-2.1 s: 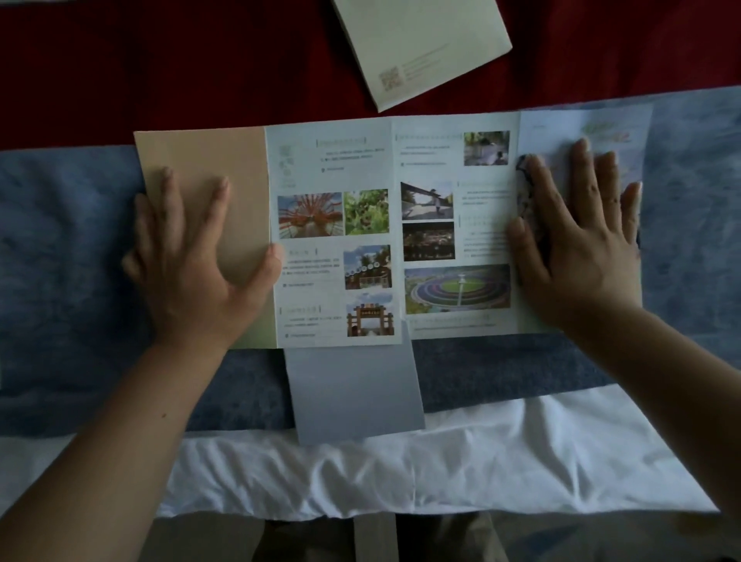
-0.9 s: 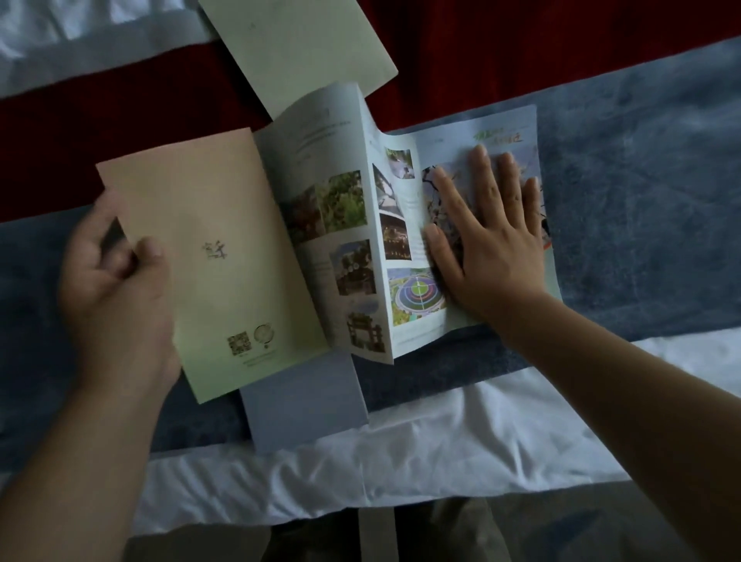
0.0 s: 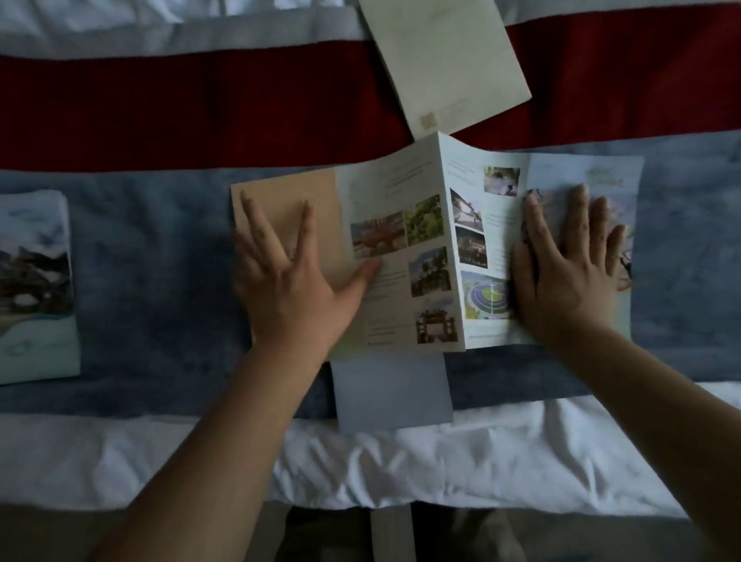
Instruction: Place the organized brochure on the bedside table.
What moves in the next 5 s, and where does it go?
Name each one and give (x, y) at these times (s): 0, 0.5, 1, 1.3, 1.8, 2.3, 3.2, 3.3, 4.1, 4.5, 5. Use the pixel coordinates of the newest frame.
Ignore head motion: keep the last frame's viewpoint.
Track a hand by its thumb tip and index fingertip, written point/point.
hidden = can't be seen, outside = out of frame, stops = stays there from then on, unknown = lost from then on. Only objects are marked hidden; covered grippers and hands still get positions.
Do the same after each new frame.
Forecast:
fold-out brochure with blossom cover: (440, 249) (386, 246) (315, 248) (357, 236) (435, 240) (432, 234) (175, 215) (172, 216) outside outside outside
left hand: (379, 258)/(302, 201) (313, 262)/(218, 211) (233, 272)/(133, 205) (263, 229)/(199, 163) (446, 231)/(389, 169) (441, 247)/(389, 185) (211, 273)/(176, 229) (206, 276)/(177, 232) outside (40, 315)/(9, 288) (49, 313)/(21, 280)
right hand: (521, 244)/(539, 193) (412, 256)/(415, 202) (323, 283)/(323, 227) (338, 282)/(323, 242) (484, 274)/(510, 217) (467, 256)/(484, 205) (233, 300)/(220, 244) (232, 297)/(217, 240) (45, 367)/(37, 310) (65, 307)/(36, 257) (73, 298)/(53, 258)

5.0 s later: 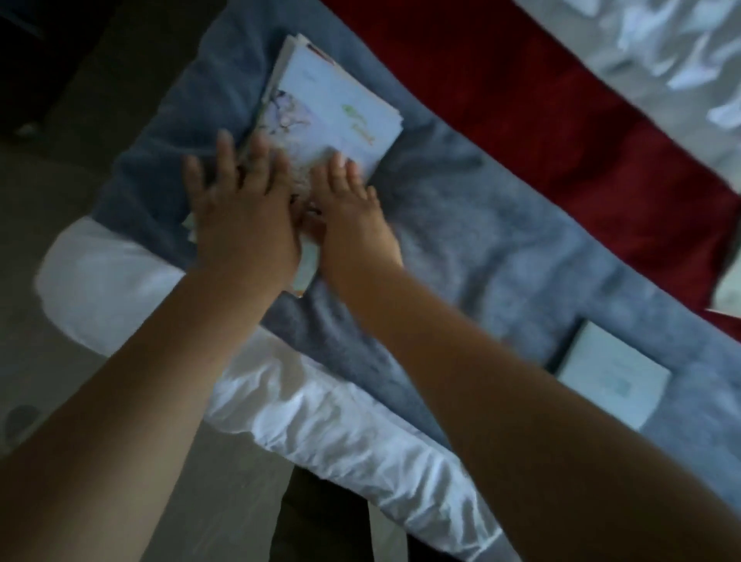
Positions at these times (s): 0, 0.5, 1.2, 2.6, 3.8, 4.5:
fold-out brochure with blossom cover: (315, 145) (354, 200) stops
white and blue booklet with horseman silhouette: (608, 382) (608, 382) (701, 441) (606, 229) (577, 228) (580, 227)
cream booklet with food illustration: (728, 284) (728, 284) (728, 284) (728, 284) outside (701, 278)
left hand: (291, 209)/(279, 154) outside/(574, 466) (637, 521)/(640, 454) (676, 286)/(668, 222) (638, 342)/(624, 265) (649, 349)/(628, 262)
right hand: (320, 209)/(324, 155) (578, 373)/(570, 329) (670, 370)/(666, 334) (666, 271)/(722, 212) outside (657, 342)/(735, 303)

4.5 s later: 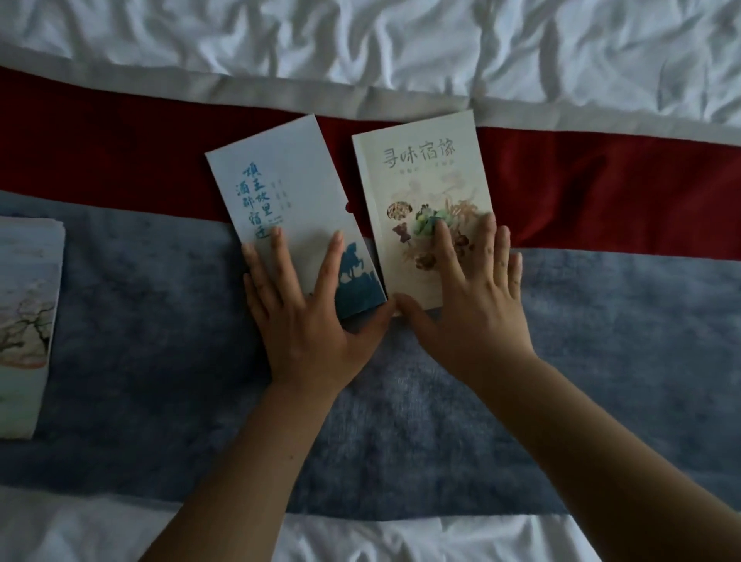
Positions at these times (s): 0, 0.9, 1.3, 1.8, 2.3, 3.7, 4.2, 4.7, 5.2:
white and blue booklet with horseman silhouette: (296, 222) (290, 236) (287, 234) (285, 236) (269, 228) (282, 227) (252, 225) outside outside
cream booklet with food illustration: (426, 209) (416, 217) (419, 221) (409, 222) (400, 219) (380, 221) (322, 177) (62, 235) (30, 251)
left hand: (396, 303)/(332, 234) (353, 310)/(325, 245) (347, 304)/(303, 236) (377, 319)/(302, 238) (358, 316)/(256, 241) (303, 280)/(280, 230) (254, 268)/(248, 227) (9, 308)/outside outside
right hand: (398, 292)/(451, 217) (422, 246)/(475, 180) (465, 237)/(477, 189) (404, 280)/(427, 221) (379, 292)/(408, 231) (386, 265)/(395, 208) (297, 255)/(309, 209) (48, 318)/(14, 295) (36, 376)/(3, 303)

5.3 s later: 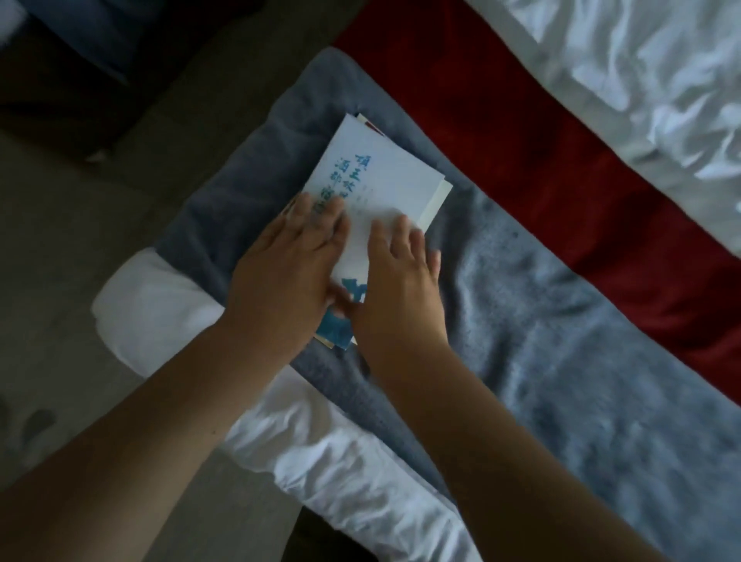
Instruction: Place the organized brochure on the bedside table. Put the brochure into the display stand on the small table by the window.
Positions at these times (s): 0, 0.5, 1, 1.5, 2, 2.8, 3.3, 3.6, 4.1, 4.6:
white and blue booklet with horseman silhouette: (365, 226) (359, 218) (369, 231) (436, 270) (656, 360) hidden hidden hidden hidden hidden
cream booklet with food illustration: (434, 205) (429, 209) (437, 200) (507, 221) outside hidden hidden hidden hidden hidden
left hand: (346, 285)/(341, 210) (349, 271)/(352, 196) (346, 252)/(323, 186) (428, 292)/(400, 243) (627, 381)/(622, 320) unknown
right hand: (343, 299)/(383, 215) (334, 302)/(381, 212) (386, 281)/(424, 222) (498, 274)/(511, 240) (657, 391)/(722, 374) unknown

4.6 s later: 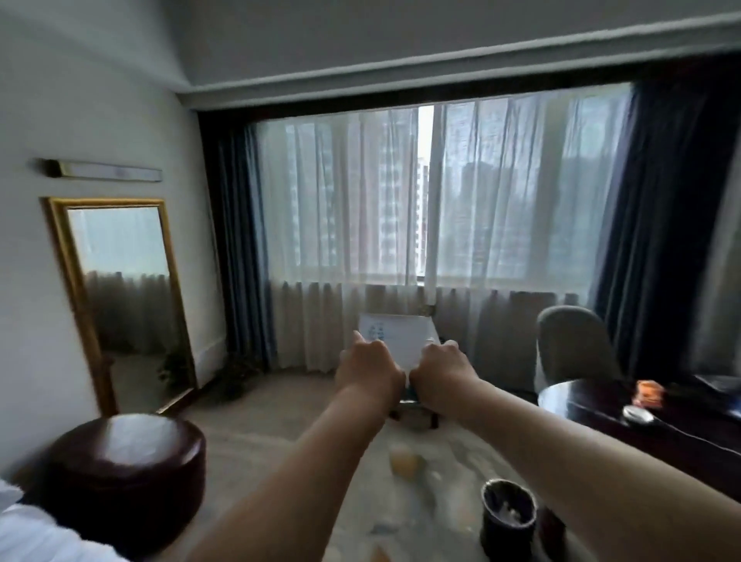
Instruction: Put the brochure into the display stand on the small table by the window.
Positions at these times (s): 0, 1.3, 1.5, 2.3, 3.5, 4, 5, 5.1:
white and blue booklet with horseman silhouette: (398, 348) (463, 281) (461, 278) (441, 270) (426, 329) (426, 354) (424, 362) (425, 362)
left hand: (383, 363)/(373, 351) (454, 272)/(452, 276) (454, 269)/(452, 272) (437, 259)/(437, 262) (423, 316)/(423, 313) (419, 343)/(422, 341) stops
right hand: (421, 368)/(421, 365) (474, 272)/(476, 276) (473, 269)/(473, 275) (449, 257)/(450, 258) (433, 314)/(433, 311) (431, 343)/(431, 341) (428, 348)/(432, 348) (429, 348)/(433, 349)

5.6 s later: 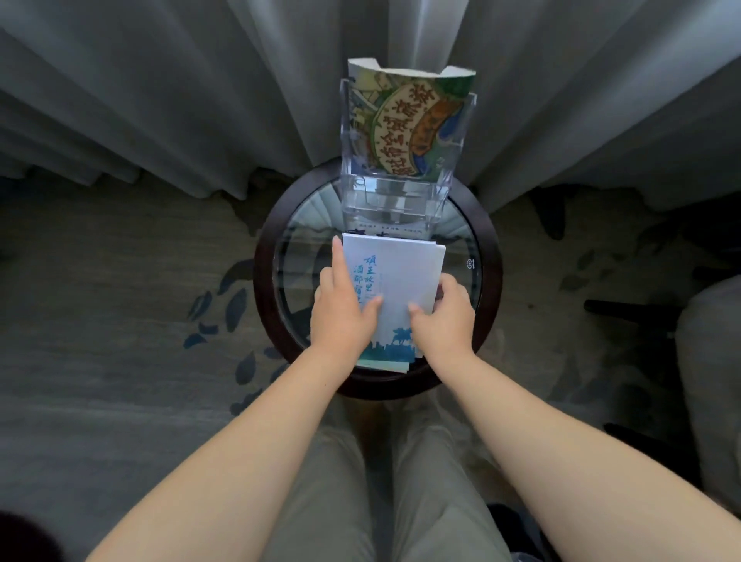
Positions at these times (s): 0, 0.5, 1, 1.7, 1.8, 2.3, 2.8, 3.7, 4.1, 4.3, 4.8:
fold-out brochure with blossom cover: (382, 366) (382, 366) (382, 366) (382, 366) (382, 366) (382, 366) (385, 291) (404, 276) (426, 247) (417, 216) (387, 169)
white and blue booklet with horseman silhouette: (389, 295) (423, 150) (425, 105) (403, 150) (403, 152) (398, 162) (396, 142) stops
cream booklet with food illustration: (440, 264) (464, 195) (499, 95) (470, 124) (467, 127) (451, 143) (451, 137) (452, 126) stops
left hand: (379, 295)/(328, 235) (356, 154)/(368, 82) (359, 122)/(387, 58) (352, 173)/(371, 139) (362, 178)/(378, 127) (382, 220)/(394, 140) (373, 320)/(354, 293) (386, 293)/(359, 236) (360, 248)/(373, 234) (355, 209)/(373, 185) (344, 193)/(369, 170)
right hand: (416, 305)/(424, 283) (479, 166)/(487, 90) (478, 130)/(470, 90) (447, 158)/(432, 133) (445, 171)/(431, 128) (424, 217)/(452, 135) (406, 335)/(420, 300) (431, 306)/(426, 281) (447, 258)/(444, 205) (438, 202)/(410, 146) (428, 182)/(406, 152)

